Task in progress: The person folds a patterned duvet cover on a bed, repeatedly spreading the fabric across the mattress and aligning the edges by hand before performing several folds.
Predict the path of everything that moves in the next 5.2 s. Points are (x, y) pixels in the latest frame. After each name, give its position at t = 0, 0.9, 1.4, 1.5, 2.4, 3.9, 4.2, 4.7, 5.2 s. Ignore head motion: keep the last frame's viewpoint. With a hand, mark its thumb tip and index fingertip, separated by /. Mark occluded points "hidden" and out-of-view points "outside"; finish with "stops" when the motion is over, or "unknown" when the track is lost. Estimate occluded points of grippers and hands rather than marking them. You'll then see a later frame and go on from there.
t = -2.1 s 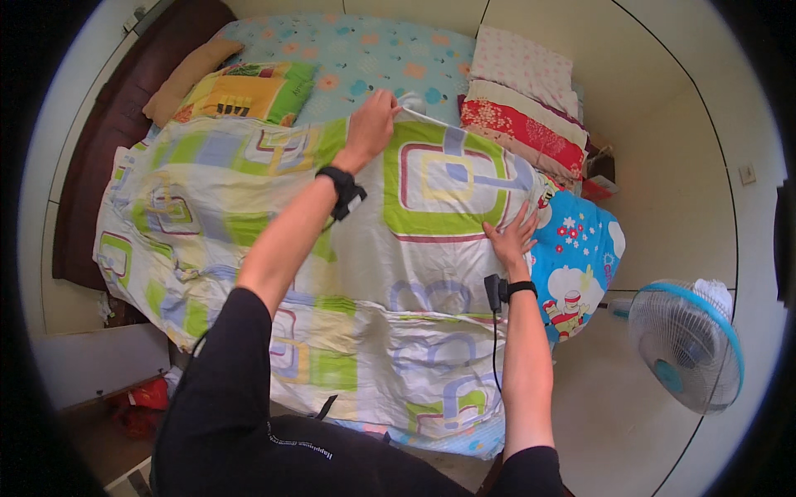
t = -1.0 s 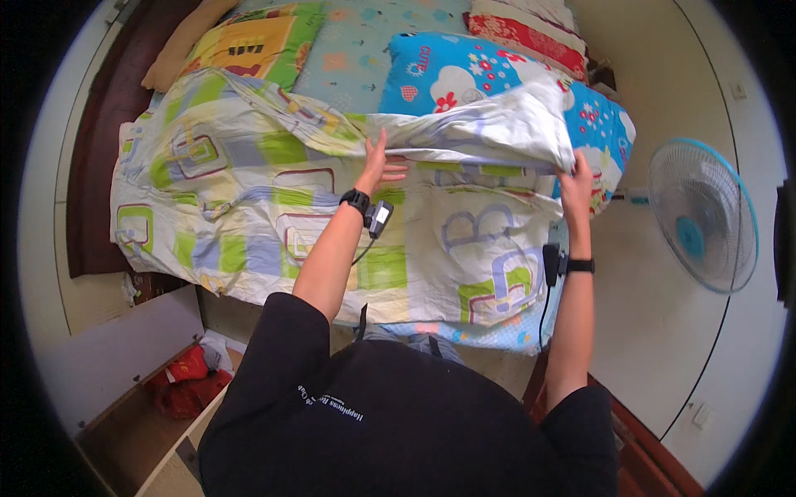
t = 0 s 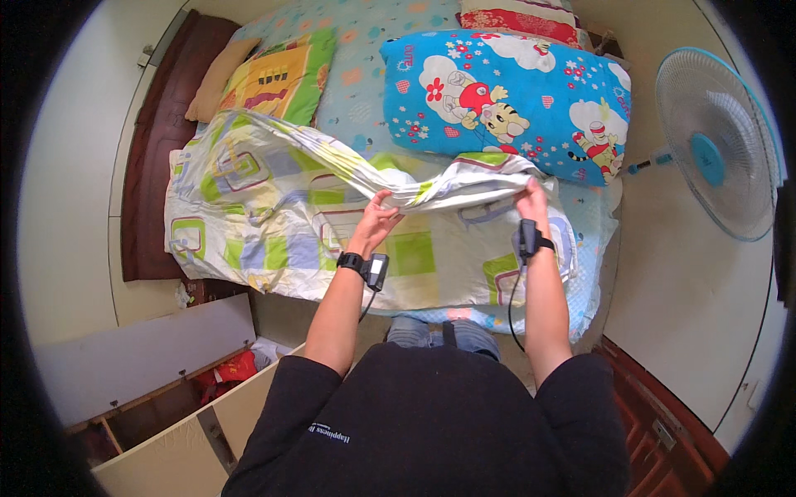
white and green patterned duvet cover: (348, 211) (367, 230) (382, 228) (382, 229) (341, 227) (350, 233) (340, 242) (349, 245) (377, 239)
left hand: (395, 209)/(391, 193) (434, 271)/(445, 261) (443, 257)/(453, 248) (443, 260)/(452, 252) (396, 229)/(401, 237) (341, 190)/(330, 189) (287, 189)/(289, 189) (194, 220)/(202, 207) (296, 287)/(303, 286)
right hand: (528, 179)/(526, 175) (514, 234)/(531, 250) (573, 251)/(573, 239) (563, 270)/(558, 266) (565, 245)/(557, 231) (588, 297)/(580, 283) (605, 292)/(599, 277) (639, 183)/(617, 175) (560, 260)/(565, 265)

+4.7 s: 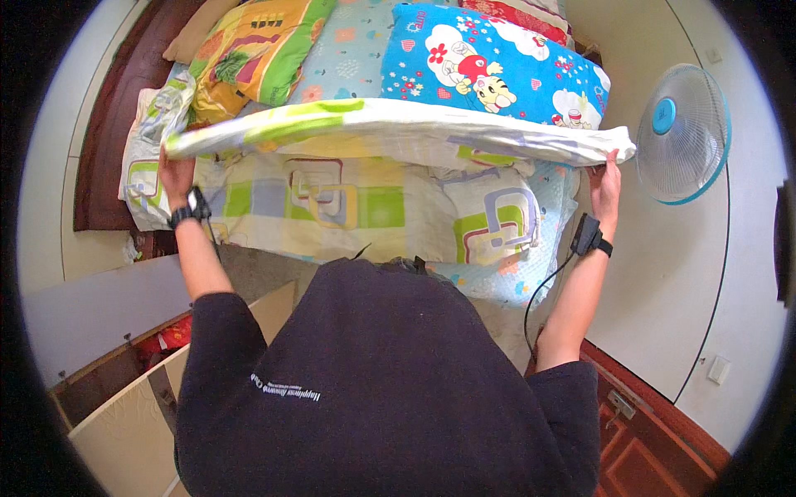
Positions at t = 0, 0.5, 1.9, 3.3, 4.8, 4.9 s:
white and green patterned duvet cover: (354, 168) (356, 188) (336, 189) (368, 198) (412, 176) (401, 180)
left hand: (176, 137)/(188, 124) (263, 232)/(269, 232) (305, 225)/(311, 224) (282, 252)/(287, 255) (265, 222)/(273, 217) (284, 230)/(290, 227)
right hand: (615, 160)/(595, 153) (526, 233)/(528, 240) (483, 237)/(478, 246) (527, 241)/(515, 244) (607, 176)/(600, 171) (584, 200)/(580, 198)

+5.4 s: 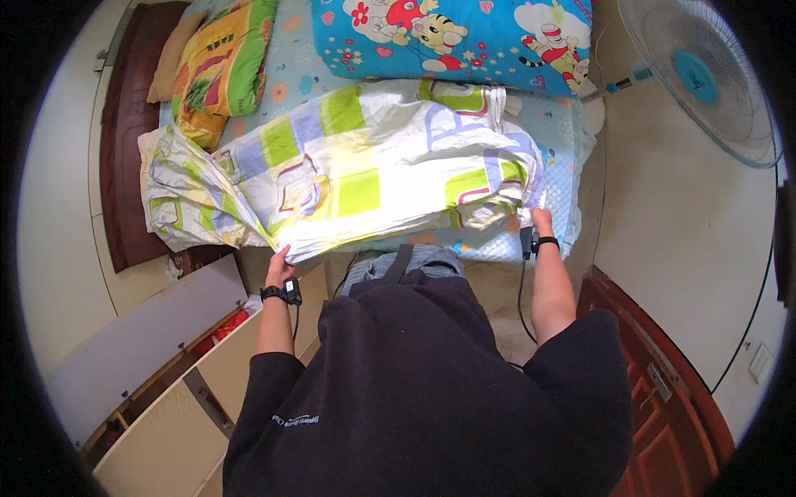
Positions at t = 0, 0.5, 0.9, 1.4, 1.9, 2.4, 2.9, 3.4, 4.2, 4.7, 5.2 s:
white and green patterned duvet cover: (348, 170) (352, 159) (351, 172) (345, 176) (342, 173) (336, 174) (333, 188) (344, 179) (324, 168) (325, 173) (315, 187)
left hand: (287, 245)/(291, 244) (269, 235)/(276, 233) (297, 253)/(300, 251) (298, 258)/(299, 252) (294, 252)/(296, 247) (299, 249)/(301, 244) (280, 244)/(282, 246) (286, 264)/(288, 263) (433, 173)/(439, 170) (398, 225)/(406, 200) (355, 252)/(357, 242)
right hand: (530, 202)/(531, 205) (611, 78)/(597, 74) (539, 185)/(539, 189) (523, 187)/(527, 191) (535, 172)/(524, 176) (534, 184)/(535, 192) (496, 112)/(507, 111) (513, 171)/(517, 165) (416, 202)/(420, 186) (480, 153)/(505, 128) (510, 127)/(513, 119)

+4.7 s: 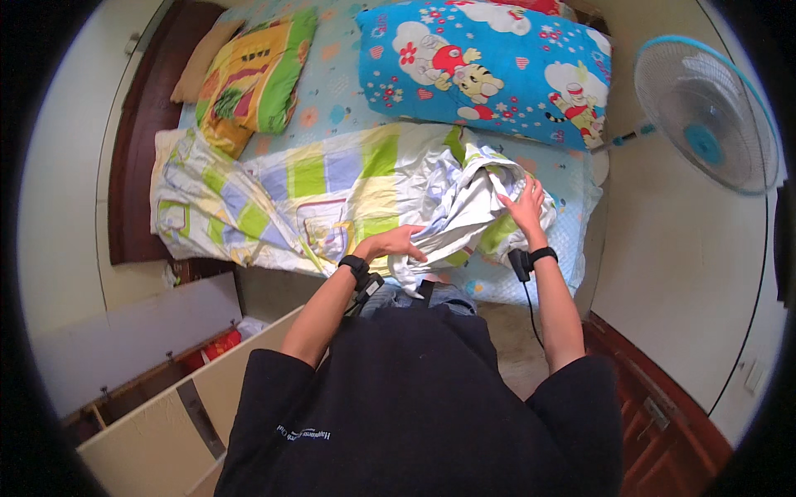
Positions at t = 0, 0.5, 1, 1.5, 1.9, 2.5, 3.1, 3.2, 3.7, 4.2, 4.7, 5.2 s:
white and green patterned duvet cover: (354, 201) (341, 214) (350, 231) (381, 233) (395, 229) (400, 210) (411, 213) (410, 213) (417, 222) (419, 221) (408, 224) (409, 219)
left hand: (425, 260)/(431, 237) (376, 283)/(379, 273) (393, 297)/(393, 280) (436, 330)/(432, 316) (513, 312)/(504, 305) (501, 289)/(494, 283) (524, 264)/(518, 260) (529, 269)/(522, 265) (532, 269)/(526, 258) (500, 256)/(494, 253) (474, 262)/(474, 256) (481, 267)/(478, 259)
right hand: (501, 197)/(525, 176) (529, 175)/(531, 168) (568, 187)/(564, 195) (575, 137)/(564, 136) (540, 175)/(534, 184) (525, 199)/(523, 200) (503, 176)/(500, 175) (505, 156)/(500, 157) (532, 181)/(527, 189) (501, 200)/(490, 203) (512, 225)/(503, 231) (511, 212)/(503, 206)

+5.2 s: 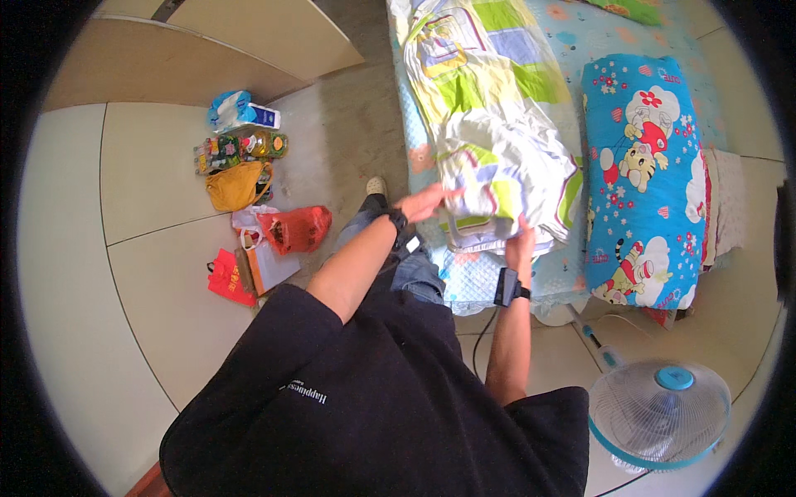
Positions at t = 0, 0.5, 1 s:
left hand: (463, 195)/(466, 193) (442, 209)/(444, 212) (443, 212)/(447, 214)
right hand: (520, 218)/(521, 210) (561, 225)/(546, 216) (608, 236)/(603, 232)

